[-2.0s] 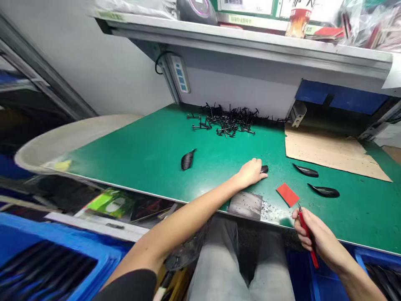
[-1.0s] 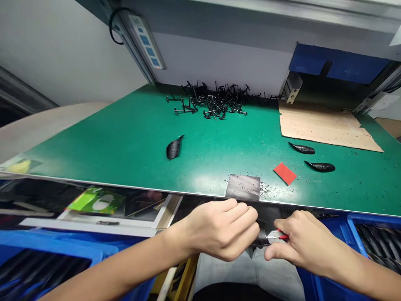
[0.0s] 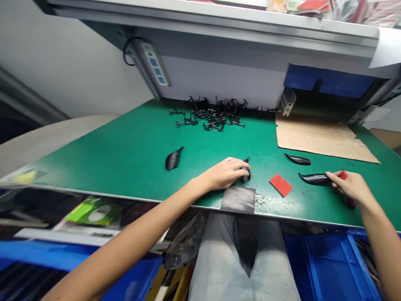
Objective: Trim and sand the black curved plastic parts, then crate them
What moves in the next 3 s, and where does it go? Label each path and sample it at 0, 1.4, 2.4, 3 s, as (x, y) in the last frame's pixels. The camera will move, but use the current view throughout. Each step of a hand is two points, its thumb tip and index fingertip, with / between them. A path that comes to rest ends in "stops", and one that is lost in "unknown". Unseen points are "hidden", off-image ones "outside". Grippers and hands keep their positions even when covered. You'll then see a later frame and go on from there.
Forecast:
red utility knife: (347, 187) (273, 244) (342, 205) (321, 227)
black curved plastic part: (316, 179) (248, 252) (323, 189) (331, 190)
black curved plastic part: (299, 160) (299, 160) (304, 158) (295, 225)
left hand: (239, 174)/(249, 178) (247, 251)/(245, 269) (307, 158)/(305, 156) (295, 226)/(293, 243)
right hand: (326, 171)/(336, 185) (248, 267)/(273, 247) (332, 198)/(333, 194) (308, 245)/(321, 236)

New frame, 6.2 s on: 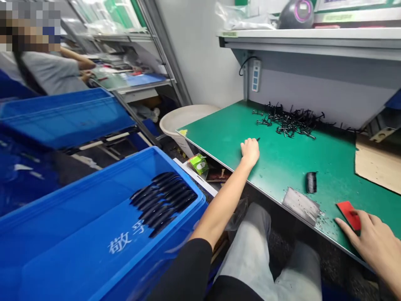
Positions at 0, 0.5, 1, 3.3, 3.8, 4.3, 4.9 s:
red sanding pad: (350, 215) (330, 214) (333, 235) (305, 202) (305, 205) (307, 218) (391, 218)
black curved plastic part: (253, 145) (298, 205) (310, 207) (300, 197) (300, 193) (300, 199) (306, 202)
left hand: (258, 145)/(258, 142) (295, 184)/(287, 202) (297, 180)/(299, 203) (279, 180)/(289, 198) (281, 181)/(291, 201) (282, 181)/(293, 201) (291, 187)/(297, 196)
right hand: (345, 225)/(356, 223) (342, 207)/(320, 206) (322, 230)/(324, 209) (303, 222)/(309, 197) (307, 221)/(312, 197) (309, 221)/(311, 197) (391, 231)/outside

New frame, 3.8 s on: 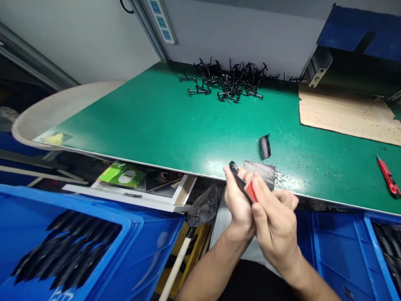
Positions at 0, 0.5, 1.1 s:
red sanding pad: (251, 191) (256, 206) (329, 168)
black curved plastic part: (241, 182) (241, 189) (245, 192)
left hand: (225, 169)/(240, 188) (226, 168)/(242, 188) (238, 171)/(243, 183)
right hand: (257, 208)/(255, 181) (259, 207)/(255, 181) (329, 180)/(336, 161)

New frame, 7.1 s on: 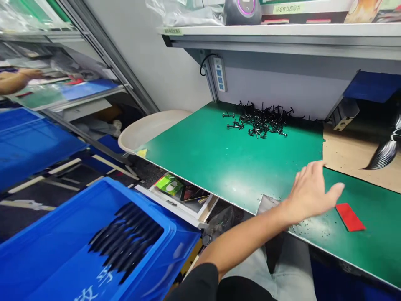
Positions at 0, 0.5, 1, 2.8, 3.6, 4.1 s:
black curved plastic part: hidden (356, 228) (363, 230) (297, 232) (277, 246) (294, 238)
black curved plastic part: hidden (341, 195) hidden (255, 178) stops
black curved plastic part: hidden (395, 159) (398, 224) (320, 180) stops
black curved plastic part: hidden outside outside hidden (340, 198) (340, 198)
black plastic sprue: hidden (372, 201) (397, 262) (309, 214) hidden hidden
left hand: (343, 191)/(329, 169) (353, 214)/(342, 204) (375, 221)/(389, 205) (304, 254)/(299, 242) (291, 248)/(288, 241) (312, 257)/(294, 241)

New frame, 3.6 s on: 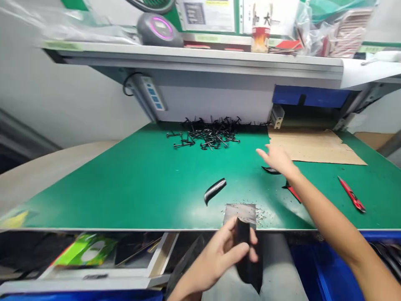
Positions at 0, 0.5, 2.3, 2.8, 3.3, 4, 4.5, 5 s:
red utility knife: (352, 196) (348, 181) hidden hidden (232, 230) (231, 274) (259, 236) (237, 247)
black curved plastic part: (243, 249) (257, 232) (160, 200) (164, 197) stops
black curved plastic part: (215, 191) (215, 191) (215, 191) (228, 188) (214, 257) (219, 281) (221, 204) (238, 218)
left hand: (249, 242)/(249, 237) (270, 240)/(254, 234) (143, 198)/(159, 201) (229, 196)/(222, 192) (211, 257)/(201, 264) (209, 275)/(199, 291) (221, 219)/(221, 222) (241, 238)/(233, 252)
right hand: (263, 148)/(271, 151) (341, 177)/(344, 182) unknown

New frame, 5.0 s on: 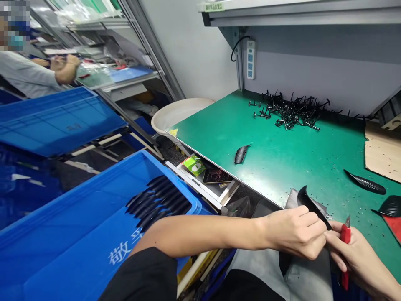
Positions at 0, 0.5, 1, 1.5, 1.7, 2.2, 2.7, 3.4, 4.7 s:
red utility knife: (345, 247) (389, 262) outside outside outside (377, 266) (354, 280) outside outside
black curved plastic part: (313, 209) (296, 171) stops
black curved plastic part: (366, 183) (366, 183) (377, 187) (365, 183) (354, 176) (312, 248) (322, 268) outside outside
left hand: (321, 232)/(307, 238) (290, 173)/(294, 177) (380, 187)/(378, 182) (355, 181)/(357, 178) (349, 188)/(357, 186) (325, 247)/(322, 270) (327, 263)/(322, 276) outside outside
right hand: (316, 232)/(324, 242) (360, 231)/(351, 230) outside unknown

